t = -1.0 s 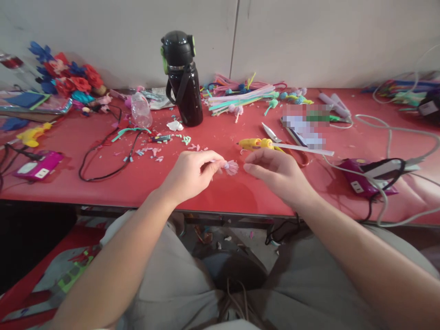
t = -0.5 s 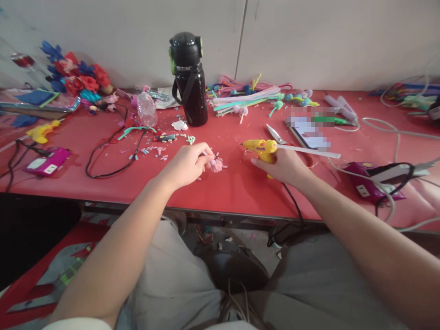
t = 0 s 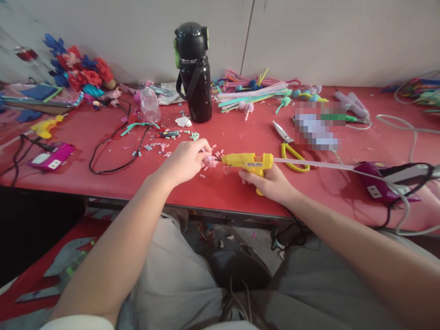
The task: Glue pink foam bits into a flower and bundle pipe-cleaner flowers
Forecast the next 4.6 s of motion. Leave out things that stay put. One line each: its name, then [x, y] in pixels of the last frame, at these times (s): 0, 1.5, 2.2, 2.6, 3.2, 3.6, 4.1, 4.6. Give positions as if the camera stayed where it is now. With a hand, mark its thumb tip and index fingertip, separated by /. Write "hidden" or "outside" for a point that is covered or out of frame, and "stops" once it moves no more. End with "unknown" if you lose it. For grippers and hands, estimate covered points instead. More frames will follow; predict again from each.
pink pipe-cleaner flower: [211, 161] [213, 160] [195, 151] [198, 150] [206, 160] [239, 178] [239, 175] [243, 179]
yellow hot glue gun: [250, 162] [249, 164] [273, 139] stops
small pink foam bit: hidden hidden hidden [229, 164] [228, 161] [243, 169] [242, 166] [245, 169]
left hand: [205, 154]/[209, 158] [208, 152]/[210, 157] [191, 144]/[191, 149] [193, 143]/[193, 148] [203, 152]/[205, 157] [241, 171]/[240, 178] [241, 166]/[241, 173] [245, 167]/[242, 174]
right hand: [239, 172]/[244, 176] [240, 176]/[239, 174] [262, 156]/[275, 154] [256, 171]/[270, 175] [229, 160]/[230, 164] [250, 168]/[253, 174] [242, 166]/[246, 171] [244, 167]/[246, 176]

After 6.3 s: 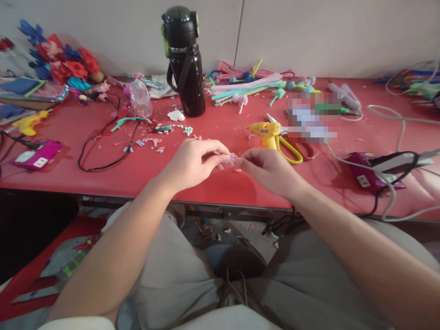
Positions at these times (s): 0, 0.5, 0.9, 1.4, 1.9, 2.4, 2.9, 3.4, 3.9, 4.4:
pink pipe-cleaner flower: [230, 161] [215, 157] [208, 153] [205, 152] [208, 154] [208, 155] [207, 152] [195, 145] [192, 145] [202, 154]
yellow hot glue gun: [267, 131] [267, 131] [261, 133] [248, 153] [244, 157] [243, 158] [244, 157] [260, 135] stops
left hand: [227, 158]/[229, 160] [211, 149]/[214, 145] [205, 145]/[203, 139] [202, 141]/[205, 135] [206, 143]/[210, 134] [206, 143]/[209, 134] [204, 141]/[208, 131] [192, 134]/[193, 124] [190, 132]/[193, 123] [205, 141]/[208, 136]
right hand: [229, 159]/[240, 170] [262, 155]/[285, 160] [255, 144]/[264, 148] [235, 164]/[239, 163] [234, 168]/[235, 167] [234, 169]/[234, 167] [234, 169]/[232, 166] [251, 150]/[256, 148] [261, 161]/[277, 167] [231, 158]/[234, 161]

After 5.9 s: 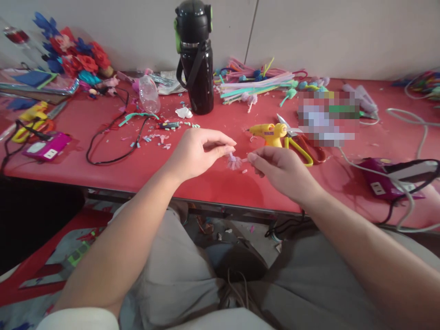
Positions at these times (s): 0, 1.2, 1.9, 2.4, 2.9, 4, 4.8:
pink pipe-cleaner flower: [234, 161] [237, 159] [234, 155] [236, 158] [236, 159] [226, 152] [214, 147]
yellow hot glue gun: [270, 133] [270, 133] [270, 133] [270, 133] [270, 133] [270, 133] [258, 141]
left hand: [236, 150]/[235, 148] [241, 146]/[237, 146] [238, 144]/[234, 137] [240, 149]/[238, 136] [236, 150]/[237, 139] [226, 142]/[227, 136] [212, 138]/[216, 130]
right hand: [245, 155]/[253, 168] [242, 156]/[247, 166] [238, 162]/[245, 161] [235, 162]/[245, 164] [245, 164]/[243, 167] [267, 153]/[284, 152] [249, 158]/[256, 161]

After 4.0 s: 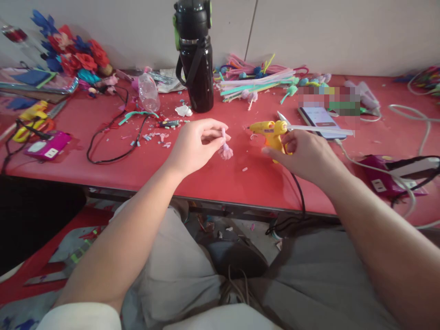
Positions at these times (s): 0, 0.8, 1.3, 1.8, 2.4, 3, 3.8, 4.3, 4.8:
pink pipe-cleaner flower: [226, 149] [214, 145] [215, 146] [216, 148] [216, 147] [207, 138] [200, 136] stops
yellow hot glue gun: [271, 130] [258, 138] [258, 147] [256, 148] [257, 149] [258, 146] [268, 131] stops
left hand: [226, 140]/[227, 133] [212, 136]/[216, 128] [210, 136]/[217, 128] [214, 138]/[218, 130] [212, 137]/[217, 129] [203, 127]/[204, 116] [196, 124]/[198, 112] stops
right hand: [267, 150]/[285, 149] [249, 156]/[256, 159] [241, 160]/[253, 166] [241, 161]/[253, 169] [243, 162]/[254, 171] [247, 158]/[249, 161] [253, 164]/[255, 166] [203, 162]/[198, 162] [221, 150]/[216, 148]

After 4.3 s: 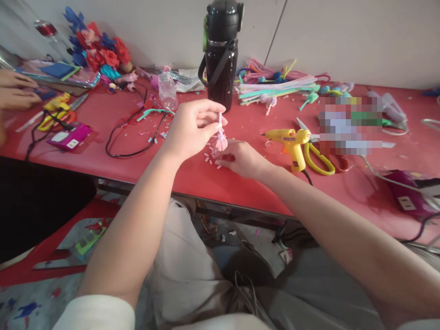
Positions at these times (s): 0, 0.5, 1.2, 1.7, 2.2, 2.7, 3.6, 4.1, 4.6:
pink pipe-cleaner flower: [221, 140] [221, 138] [256, 161] [263, 166] [263, 166] [262, 166] [264, 159] [266, 160] [257, 158]
small pink foam bit: hidden [236, 148] [283, 159] [279, 158] [273, 162] [271, 164] hidden hidden hidden
left hand: [223, 127]/[225, 112] [221, 125]/[224, 112] [260, 148]/[261, 136] [263, 152]/[265, 140] [265, 152]/[266, 140] [263, 153]/[264, 142] [262, 145]/[259, 135] [265, 146]/[261, 138] [257, 147]/[256, 139]
right hand: [219, 162]/[214, 162] [239, 151]/[233, 149] [281, 157]/[290, 163] [281, 158]/[279, 157] [279, 163]/[277, 168] [281, 165]/[272, 171] [280, 160]/[276, 164] [275, 160]/[276, 163] [286, 165]/[305, 175]

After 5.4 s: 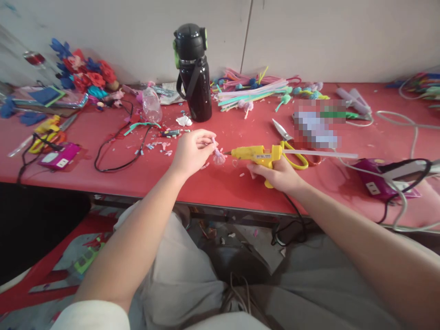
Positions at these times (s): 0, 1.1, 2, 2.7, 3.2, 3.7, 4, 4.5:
pink pipe-cleaner flower: [219, 156] [218, 152] [210, 147] [207, 149] [225, 159] [230, 162] [232, 163] [234, 165]
yellow hot glue gun: [259, 155] [258, 158] [259, 139] stops
small pink foam bit: hidden hidden hidden hidden [245, 160] [254, 159] [252, 161] [247, 156]
left hand: [217, 146]/[216, 140] [213, 142]/[214, 136] [203, 136]/[204, 129] [203, 137]/[204, 130] [221, 146]/[223, 140] [228, 150]/[229, 144] stops
right hand: [247, 165]/[255, 172] [247, 169]/[245, 168] [258, 172]/[269, 179] [216, 152]/[213, 157] [251, 163]/[241, 167] [255, 159]/[249, 159] [254, 162]/[252, 166] [253, 160]/[244, 161]

